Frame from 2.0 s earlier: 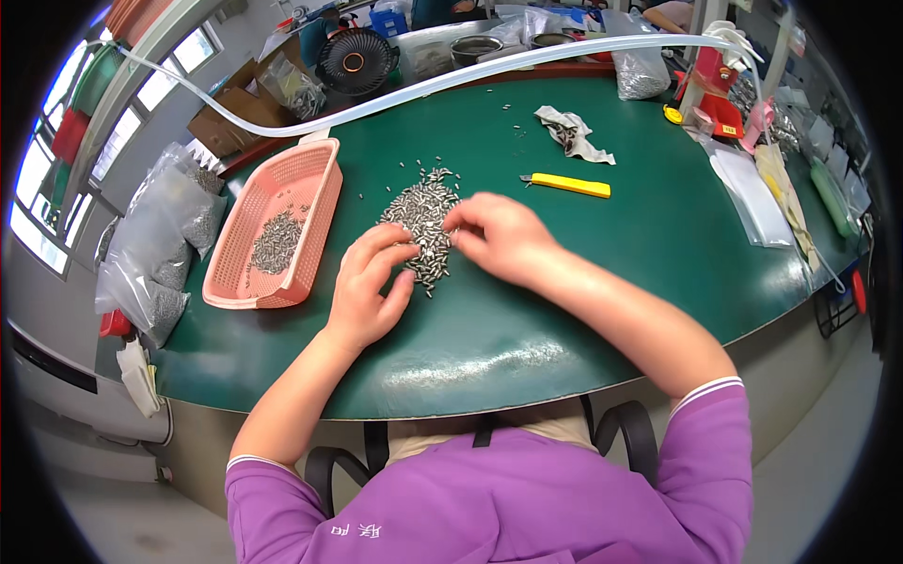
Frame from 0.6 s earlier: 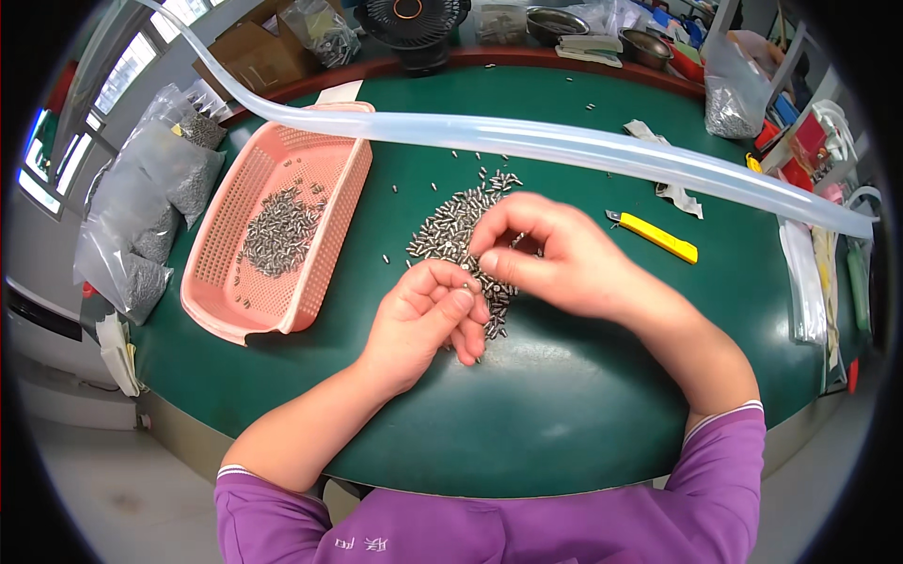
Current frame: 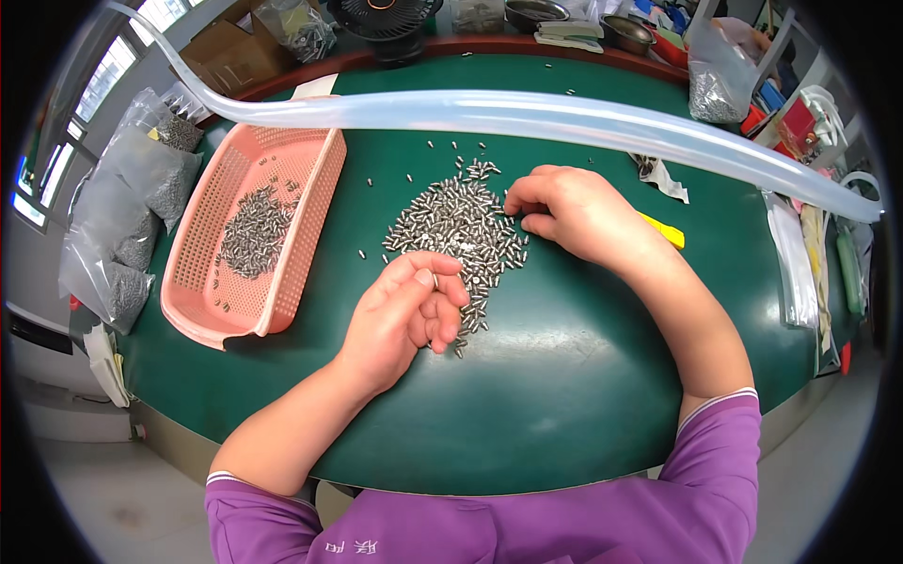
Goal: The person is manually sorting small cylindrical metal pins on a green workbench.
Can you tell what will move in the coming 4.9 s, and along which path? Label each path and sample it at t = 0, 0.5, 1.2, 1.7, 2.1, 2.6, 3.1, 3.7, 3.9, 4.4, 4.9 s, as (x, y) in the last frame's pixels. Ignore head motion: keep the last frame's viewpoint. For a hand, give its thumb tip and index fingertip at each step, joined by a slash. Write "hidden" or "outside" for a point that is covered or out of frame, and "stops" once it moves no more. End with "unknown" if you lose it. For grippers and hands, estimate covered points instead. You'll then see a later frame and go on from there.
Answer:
left hand: (426, 270)/(454, 266) (448, 283)/(461, 264) (419, 258)/(465, 252) (434, 282)/(469, 241) (453, 300)/(465, 242) (438, 272)/(452, 273) (427, 260)/(448, 270) (435, 273)/(454, 263) (434, 272)/(452, 266) (437, 273)/(455, 268) (444, 268)/(461, 266)
right hand: (535, 223)/(521, 208) (492, 252)/(489, 240) (504, 232)/(497, 218) (473, 287)/(468, 272) (471, 287)/(466, 273) (487, 246)/(477, 231) (549, 213)/(539, 196) (560, 261)/(545, 250) (574, 252)/(557, 235) (599, 231)/(572, 203) (533, 210)/(530, 201)

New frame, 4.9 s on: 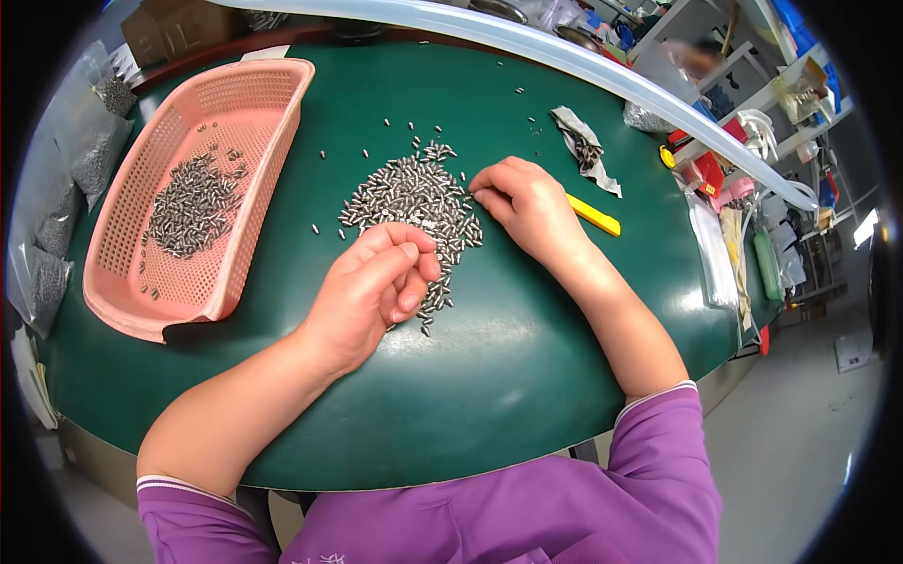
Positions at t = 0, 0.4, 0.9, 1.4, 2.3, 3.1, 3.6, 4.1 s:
small cylindrical metal pin: hidden hidden hidden (447, 258) (426, 256) hidden hidden hidden
small cylindrical metal pin: hidden hidden hidden hidden hidden (451, 261) (433, 258) hidden
left hand: (410, 244)/(426, 243) (438, 269)/(440, 254) (414, 247)/(435, 256) (420, 253)/(437, 251) (419, 247)/(446, 257) (435, 267)/(444, 255) (426, 252)/(439, 265) (413, 243)/(440, 254)
right hand: (484, 195)/(481, 185) (452, 260)/(446, 247) (494, 242)/(488, 225) (463, 254)/(461, 241) (487, 249)/(487, 231) (465, 263)/(464, 252) (493, 219)/(486, 202) (493, 232)/(488, 218)

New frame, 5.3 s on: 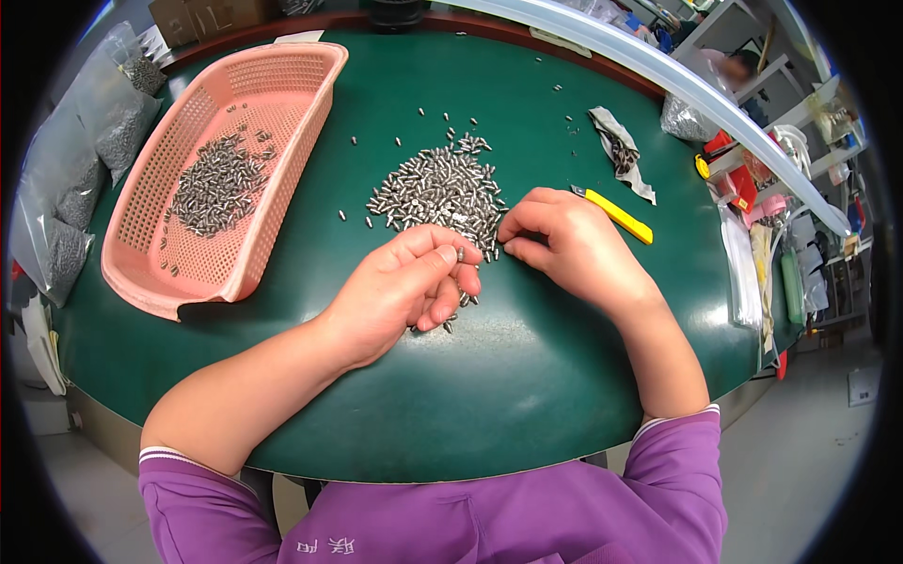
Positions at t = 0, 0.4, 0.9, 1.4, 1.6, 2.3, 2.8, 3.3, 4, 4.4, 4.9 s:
handful of small metal pins: hidden (435, 263) (435, 262) (434, 261) (434, 261) (431, 280) (429, 295) (430, 281) (433, 262) (432, 263) (436, 280)
small cylindrical metal pin: hidden hidden hidden (500, 235) (483, 248) (459, 256) hidden hidden hidden hidden hidden
left hand: (451, 246)/(473, 255) (467, 266)/(474, 254) (460, 257)/(477, 261) (451, 247)/(471, 249) (464, 260)/(472, 254) (449, 242)/(472, 258) (454, 246)/(472, 257) (459, 253)/(475, 263) (462, 257)/(472, 263) (467, 264)/(474, 267) (445, 236)/(472, 257)
right hand: (518, 245)/(515, 232) (491, 257)/(492, 252) (516, 220)/(510, 207) (518, 235)/(515, 221) (497, 252)/(498, 243) (520, 224)/(517, 210) (511, 246)/(508, 229) (506, 244)/(504, 230) (498, 250)/(497, 239) (496, 246)/(487, 236) (508, 257)/(504, 243)

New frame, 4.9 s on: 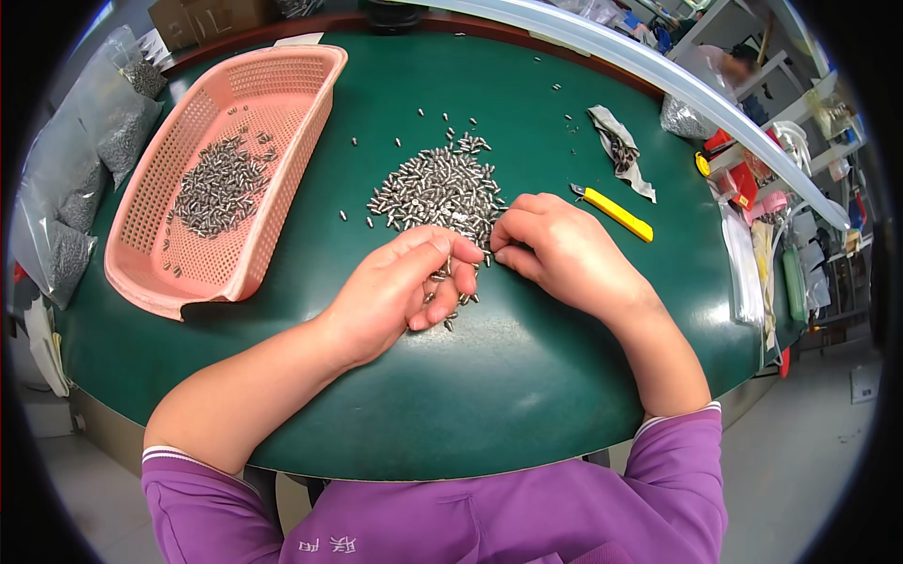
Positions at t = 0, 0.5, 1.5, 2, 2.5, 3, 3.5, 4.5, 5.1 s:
left hand: (447, 236)/(474, 256) (467, 263)/(477, 259) (456, 246)/(473, 256) (461, 252)/(475, 264) (447, 232)/(473, 260) (454, 244)/(475, 257) (464, 259)/(477, 267) (448, 244)/(465, 266) (452, 248)/(466, 251)
right hand: (510, 256)/(506, 242) (485, 261)/(481, 251) (509, 260)/(510, 247) (503, 249)/(500, 234) (507, 262)/(505, 248) (511, 265)/(511, 251) (483, 262)/(482, 252) (503, 263)/(506, 253) (507, 267)/(506, 251)

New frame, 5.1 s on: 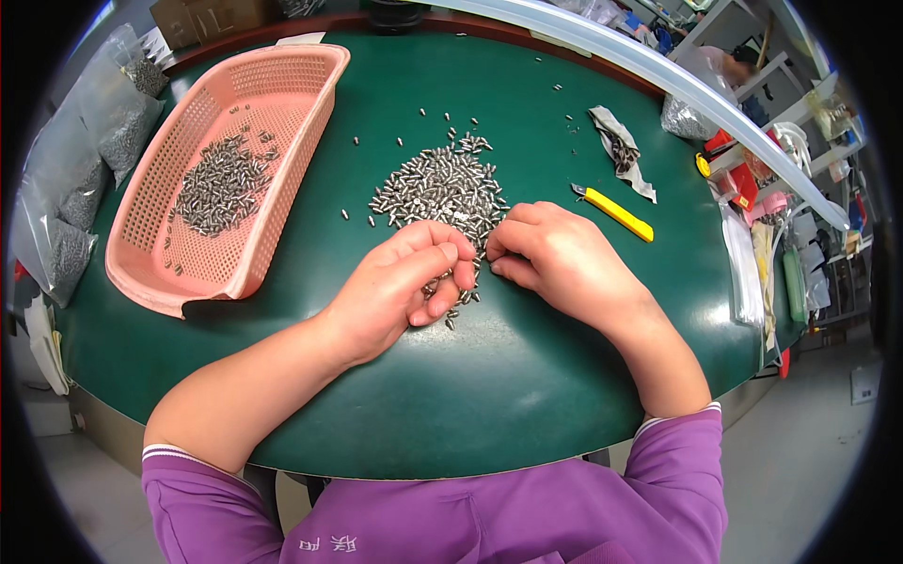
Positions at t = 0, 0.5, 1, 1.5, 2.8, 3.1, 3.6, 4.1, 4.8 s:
handful of small metal pins: (432, 286) (437, 263) (438, 287) (437, 260) (432, 292) (441, 265) (438, 287) (435, 258) (437, 285)
left hand: (452, 246)/(466, 250) (468, 259)/(475, 267) (456, 246)/(474, 262) (467, 257)/(476, 256) (456, 246)/(474, 255) (472, 267)/(476, 266) (456, 244)/(475, 263) (465, 254)/(473, 260) (454, 242)/(472, 259)
right hand: (507, 266)/(505, 250) (492, 262)/(490, 249) (499, 261)/(498, 248) (486, 261)/(485, 249) (511, 246)/(511, 235) (489, 265)/(493, 252) (526, 228)/(525, 218) (501, 249)/(505, 235) (519, 215)/(513, 201)

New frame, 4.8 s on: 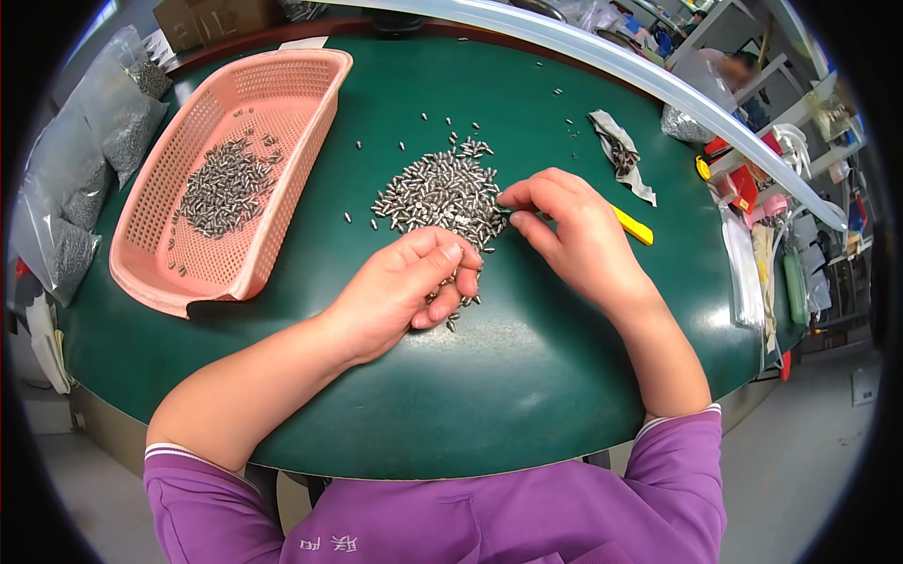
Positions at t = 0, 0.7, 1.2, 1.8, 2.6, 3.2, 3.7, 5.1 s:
handful of small metal pins: (439, 288) (441, 261) (441, 261) (441, 260) (440, 283) (433, 289) (435, 257) (435, 297)
small cylindrical metal pin: hidden (484, 250) (467, 257) hidden hidden hidden hidden hidden
small cylindrical metal pin: hidden hidden hidden (485, 247) (458, 258) hidden hidden hidden
left hand: (456, 244)/(474, 262) (467, 262)/(477, 259) (460, 255)/(477, 260) (464, 261)/(478, 254) (451, 237)/(476, 259) (456, 244)/(472, 256) (462, 256)/(472, 259) (459, 249)/(477, 266)
right hand: (520, 218)/(514, 204) (496, 254)/(496, 243) (508, 249)/(504, 234) (493, 248)/(490, 238) (514, 229)/(511, 214) (513, 248)/(513, 234) (495, 246)/(492, 233) (502, 239)/(497, 226)

